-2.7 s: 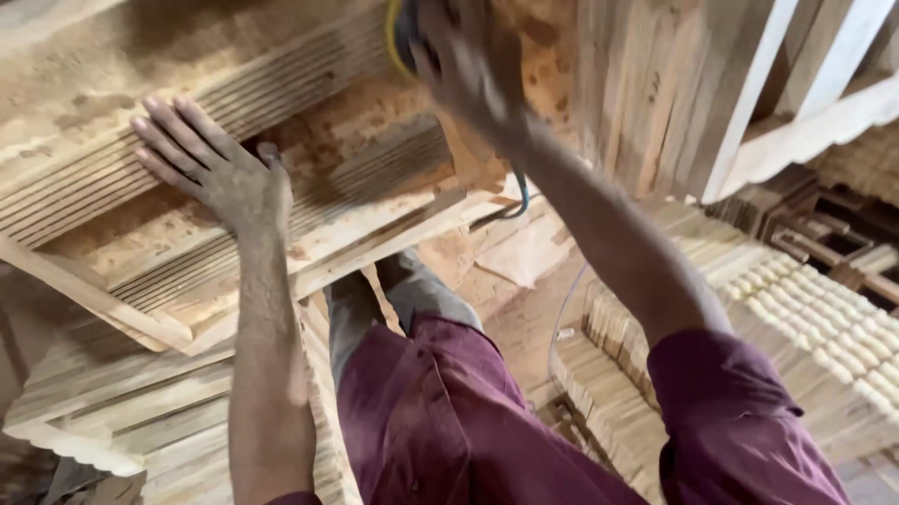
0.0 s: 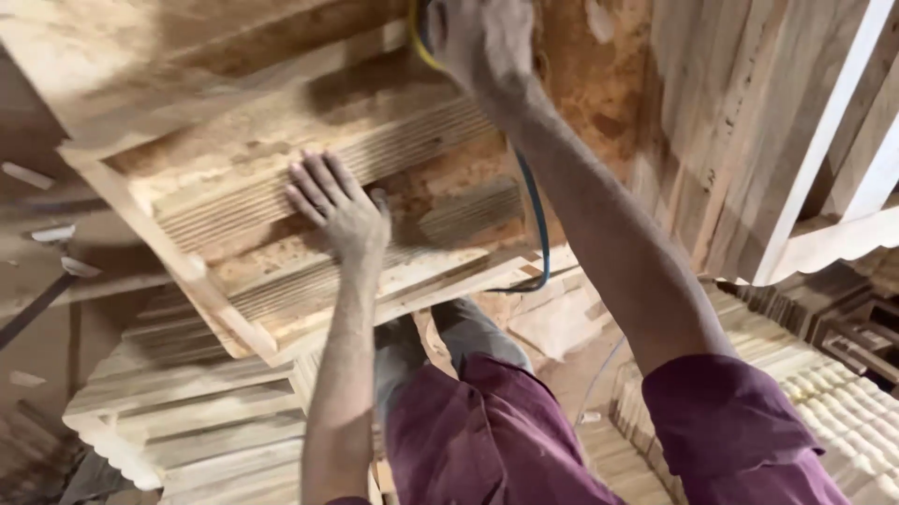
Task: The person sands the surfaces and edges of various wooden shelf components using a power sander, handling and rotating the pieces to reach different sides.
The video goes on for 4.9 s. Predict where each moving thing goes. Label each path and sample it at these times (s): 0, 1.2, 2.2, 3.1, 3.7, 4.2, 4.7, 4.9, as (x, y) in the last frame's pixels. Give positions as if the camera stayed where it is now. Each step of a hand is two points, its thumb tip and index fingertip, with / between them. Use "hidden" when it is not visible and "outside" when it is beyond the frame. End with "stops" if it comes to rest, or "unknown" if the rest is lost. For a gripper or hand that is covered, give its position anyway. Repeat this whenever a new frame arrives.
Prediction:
yellow-rimmed power sander with blue hose: (438, 28) (136, 150) (189, 277) (238, 361) (368, 346) (494, 297) (377, 336) (372, 335)
slatted wooden shelf panel: (309, 189) (336, 214) (323, 205) (334, 205) (389, 235) (380, 258) stops
left hand: (383, 188)/(326, 153) (279, 316)/(234, 333) (276, 299)/(250, 297) (294, 364)/(303, 338) (318, 349)/(301, 344) (293, 357)/(276, 351) (288, 371)/(286, 360) (288, 368)/(287, 363)
right hand: (433, 15)/(442, 8) (106, 140)/(108, 119) (195, 291)/(184, 281) (254, 371)/(233, 374) (362, 358)/(354, 352) (486, 300)/(489, 293) (371, 372)/(352, 358) (365, 362)/(343, 350)

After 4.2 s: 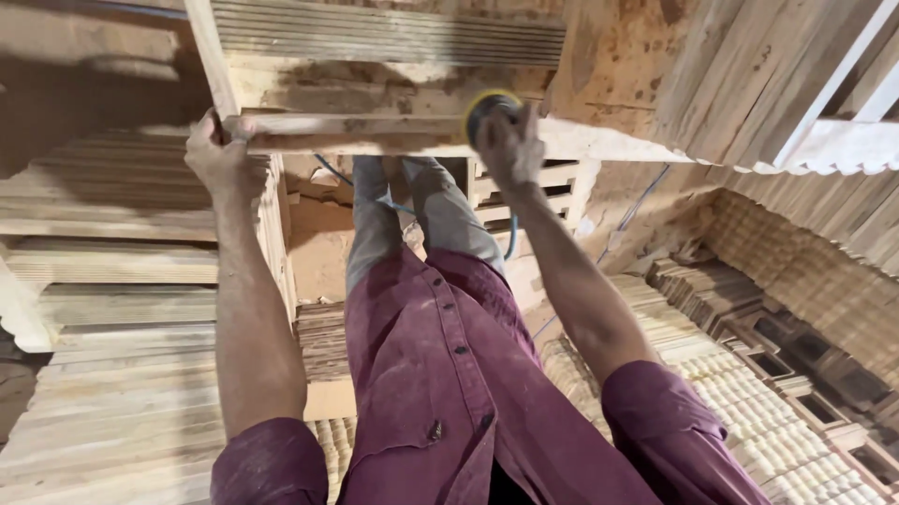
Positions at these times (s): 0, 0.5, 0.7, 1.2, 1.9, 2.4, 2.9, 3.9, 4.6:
yellow-rimmed power sander with blue hose: (494, 121) (353, 134) (352, 123) (601, 80) outside (407, 65) (557, 78) outside outside
slatted wooden shelf panel: (386, 35) (384, 41) (383, 44) (406, 44) (408, 31) (403, 27) (397, 19) (420, 24) outside
left hand: (254, 113)/(230, 106) (241, 132)/(241, 121) (239, 133)/(240, 126) (259, 133)/(261, 130) (253, 128)/(243, 120) (242, 130)/(251, 127) (257, 141)/(257, 131) (238, 141)/(240, 132) (253, 131)/(242, 118)
right hand: (485, 121)/(490, 115) (336, 173)/(318, 152) (337, 151)/(316, 127) (615, 65)/(628, 62) (227, 29)/outside (389, 73)/(392, 59) (569, 64)/(574, 68) outside outside

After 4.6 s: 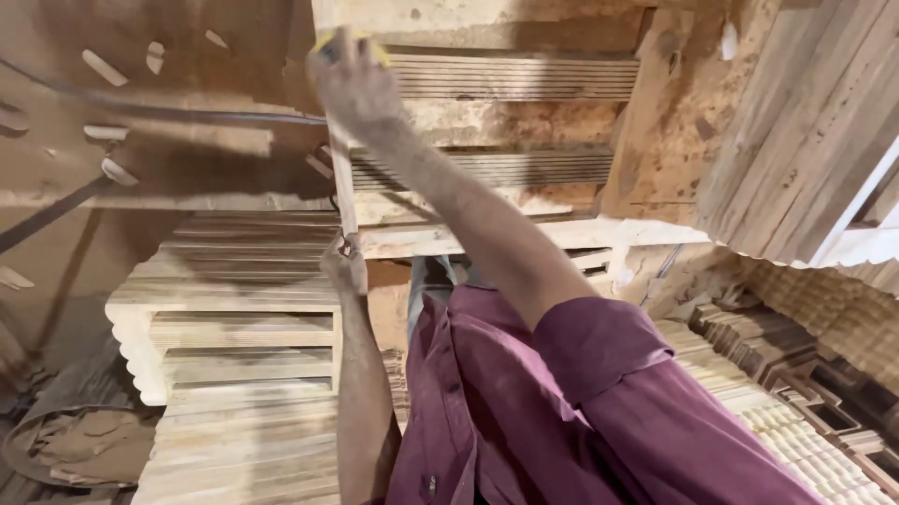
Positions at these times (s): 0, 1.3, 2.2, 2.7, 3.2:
yellow-rimmed power sander with blue hose: (346, 62) (637, 297) (660, 247) (658, 112) outside
slatted wooden shelf panel: (492, 119) (515, 115) (486, 112) (530, 76) (486, 92)
left hand: (356, 235)/(345, 224) (555, 246)/(562, 228) (593, 16)/outside (605, 42)/outside (566, 42)/outside
right hand: (329, 67)/(328, 51) (630, 304)/(667, 302) (647, 261)/(692, 244) (642, 118)/(678, 96) (704, 5)/outside

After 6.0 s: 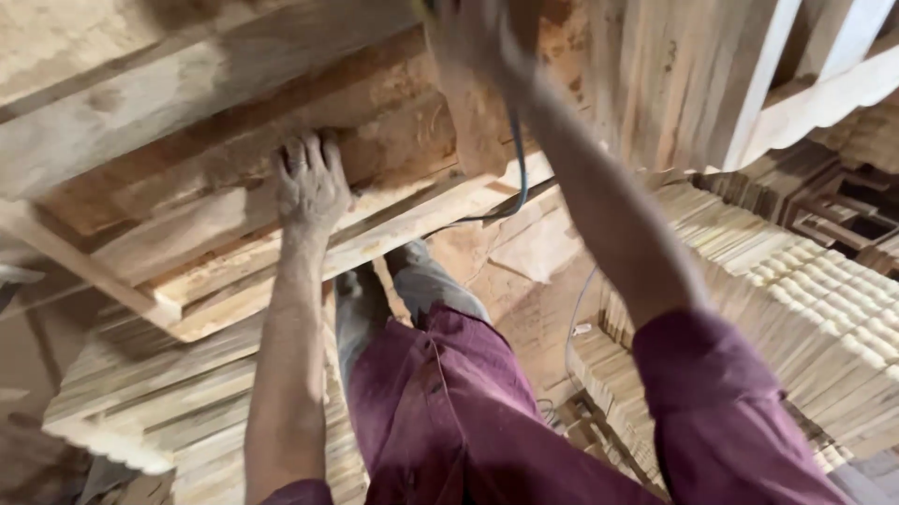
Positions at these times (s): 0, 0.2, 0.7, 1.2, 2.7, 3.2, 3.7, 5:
yellow-rimmed power sander with blue hose: hidden (452, 118) (504, 141) (504, 124) outside (13, 201) (31, 179) (115, 269)
slatted wooden shelf panel: (260, 133) (249, 152) (281, 170) (282, 170) (22, 160) (36, 187) (46, 177) (148, 207)
left hand: (340, 175)/(322, 136) (360, 177)/(321, 136) (335, 168)/(323, 141) (340, 170)/(329, 144) (191, 271)/(147, 279) (166, 268)/(143, 275) (168, 258)/(136, 262) (273, 278)/(248, 286)

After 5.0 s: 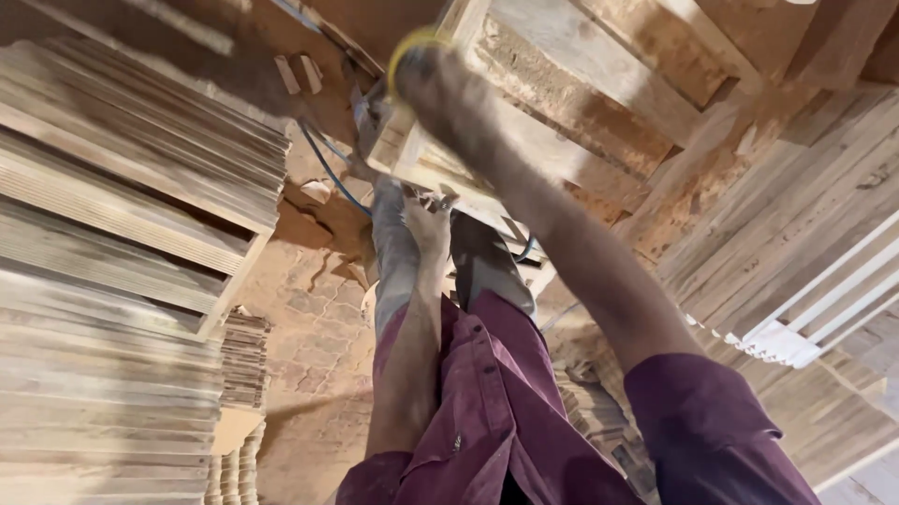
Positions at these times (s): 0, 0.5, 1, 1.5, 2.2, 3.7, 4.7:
yellow-rimmed power sander with blue hose: (421, 67) (394, 107) (422, 193) (485, 233) (643, 284) (527, 178) (603, 50)
slatted wooden shelf panel: (569, 105) (595, 102) (579, 114) (544, 137) (552, 166) (530, 133) (556, 104)
left hand: (459, 192)/(415, 169) (446, 189)/(410, 166) (296, 162)/(288, 148) (329, 102)/(323, 113) (329, 126)/(329, 154) (334, 80)/(340, 97) (359, 95)/(365, 106)
right hand: (412, 116)/(394, 98) (375, 140)/(361, 114) (402, 224)/(396, 207) (469, 241)/(473, 240) (656, 273)/(662, 278) (506, 186)/(516, 164) (600, 46)/(617, 36)

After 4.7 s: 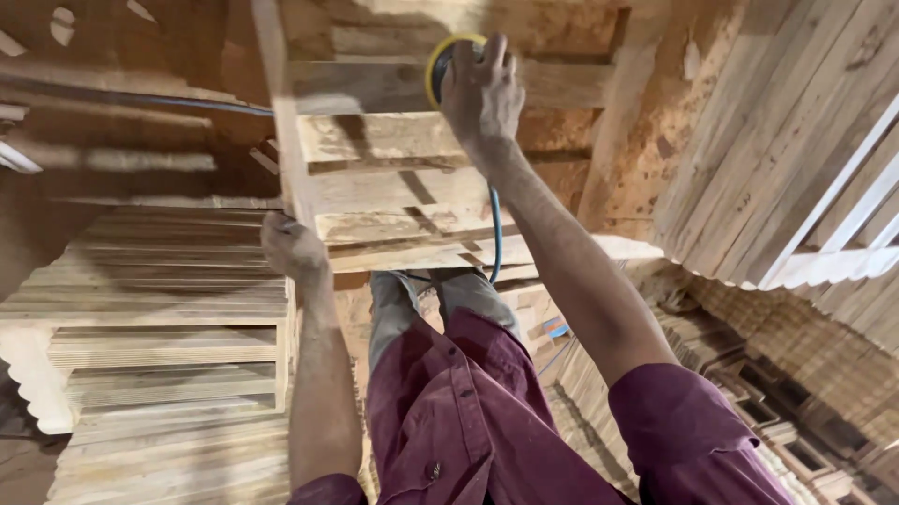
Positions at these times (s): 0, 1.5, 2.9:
yellow-rimmed power sander with blue hose: (459, 70) (401, 59) hidden
left hand: (284, 213)/(298, 213) (274, 202)/(284, 208) (693, 86)/(694, 74)
right hand: (454, 68)/(464, 51) (391, 67)/(400, 40) (597, 138)/(610, 105)

